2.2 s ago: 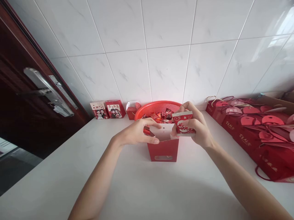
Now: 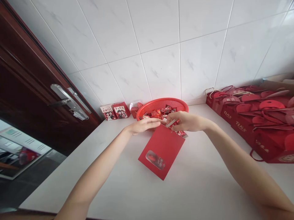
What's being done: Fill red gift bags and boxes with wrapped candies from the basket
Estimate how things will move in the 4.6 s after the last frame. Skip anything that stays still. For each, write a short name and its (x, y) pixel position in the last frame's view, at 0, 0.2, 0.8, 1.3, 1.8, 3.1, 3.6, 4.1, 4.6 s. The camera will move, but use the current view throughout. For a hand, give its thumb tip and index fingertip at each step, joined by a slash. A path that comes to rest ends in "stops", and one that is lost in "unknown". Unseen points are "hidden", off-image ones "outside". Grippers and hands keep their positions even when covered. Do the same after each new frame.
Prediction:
red gift bag with window: (162, 151) (160, 158) (160, 148) (162, 143) (157, 145) (152, 148) (152, 150) (154, 150) (158, 146)
small red and white patterned pack: (176, 128) (175, 132) (176, 128) (171, 125) (167, 132) hidden hidden hidden hidden
left hand: (164, 125)/(168, 125) (164, 140)/(169, 131) (165, 134)/(172, 126) (162, 120)/(166, 118) (155, 126)/(165, 125) (149, 130)/(156, 127) (150, 131)/(155, 128) (153, 130)/(159, 129) (157, 132)/(163, 125)
right hand: (174, 128)/(169, 127) (171, 132)/(172, 130) (169, 125)/(176, 122) (165, 123)/(170, 121) (167, 133)/(164, 133) unknown

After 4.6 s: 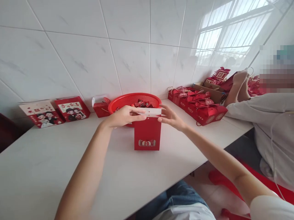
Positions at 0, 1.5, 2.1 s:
red gift bag with window: (147, 131) (160, 128) (159, 128)
left hand: (147, 117)/(147, 113) (153, 119)/(150, 114) (147, 127)/(142, 120)
right hand: (157, 118)/(155, 105) (165, 115)/(160, 114) (164, 115)/(163, 118)

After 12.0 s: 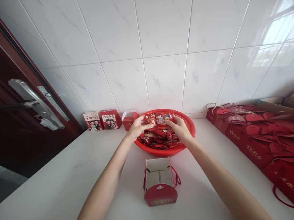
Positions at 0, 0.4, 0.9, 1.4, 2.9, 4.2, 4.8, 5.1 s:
red candy packet with cartoon couple: (164, 119) (168, 121) hidden hidden hidden (167, 126) (160, 162) (165, 166)
red candy packet with gold pattern: (150, 120) (154, 122) (156, 124) (159, 123) (160, 128) (148, 122) (136, 138) (144, 207)
slim red candy with white logo: hidden hidden hidden hidden (144, 124) (133, 119) (119, 127) (136, 184)
left hand: (156, 125)/(153, 117) (158, 125)/(156, 125) (157, 124)/(156, 127) (148, 119)/(149, 119) (145, 121)/(149, 119) (146, 120)/(144, 111) (132, 135)/(136, 120) (142, 207)/(160, 200)
right hand: (163, 119)/(165, 120) (165, 120)/(168, 108) (159, 122)/(162, 126) (162, 119)/(166, 123) (163, 121)/(165, 125) (169, 122)/(164, 110) (164, 164)/(165, 164) (168, 170)/(167, 175)

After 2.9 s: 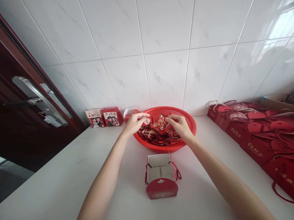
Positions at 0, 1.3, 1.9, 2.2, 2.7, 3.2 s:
red gift box with rope handles: (161, 177) (161, 177) (161, 177) (161, 177) (166, 184) (164, 184)
red candy packet with cartoon couple: hidden (168, 122) (160, 157) (166, 161) (164, 168) (161, 178)
red candy packet with gold pattern: (161, 125) (151, 118) (142, 130) (152, 188) (146, 192) (155, 141)
slim red candy with white logo: (145, 121) (134, 115) (121, 123) (138, 177) (140, 182) (141, 139)
left hand: (146, 118)/(150, 116) (147, 116)/(145, 107) (134, 131)/(137, 116) (144, 198)/(161, 192) (138, 197)/(154, 193) (153, 145)/(156, 131)
right hand: (164, 117)/(166, 122) (170, 118)/(165, 107) (164, 159)/(166, 159) (169, 165)/(168, 170) (171, 158)/(164, 158) (158, 153)/(157, 146)

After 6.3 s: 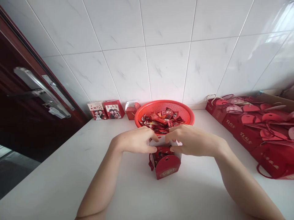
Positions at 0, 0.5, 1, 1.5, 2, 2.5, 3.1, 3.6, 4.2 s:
red gift box with rope handles: (165, 164) (164, 166) (165, 174) (165, 171) (166, 172) stops

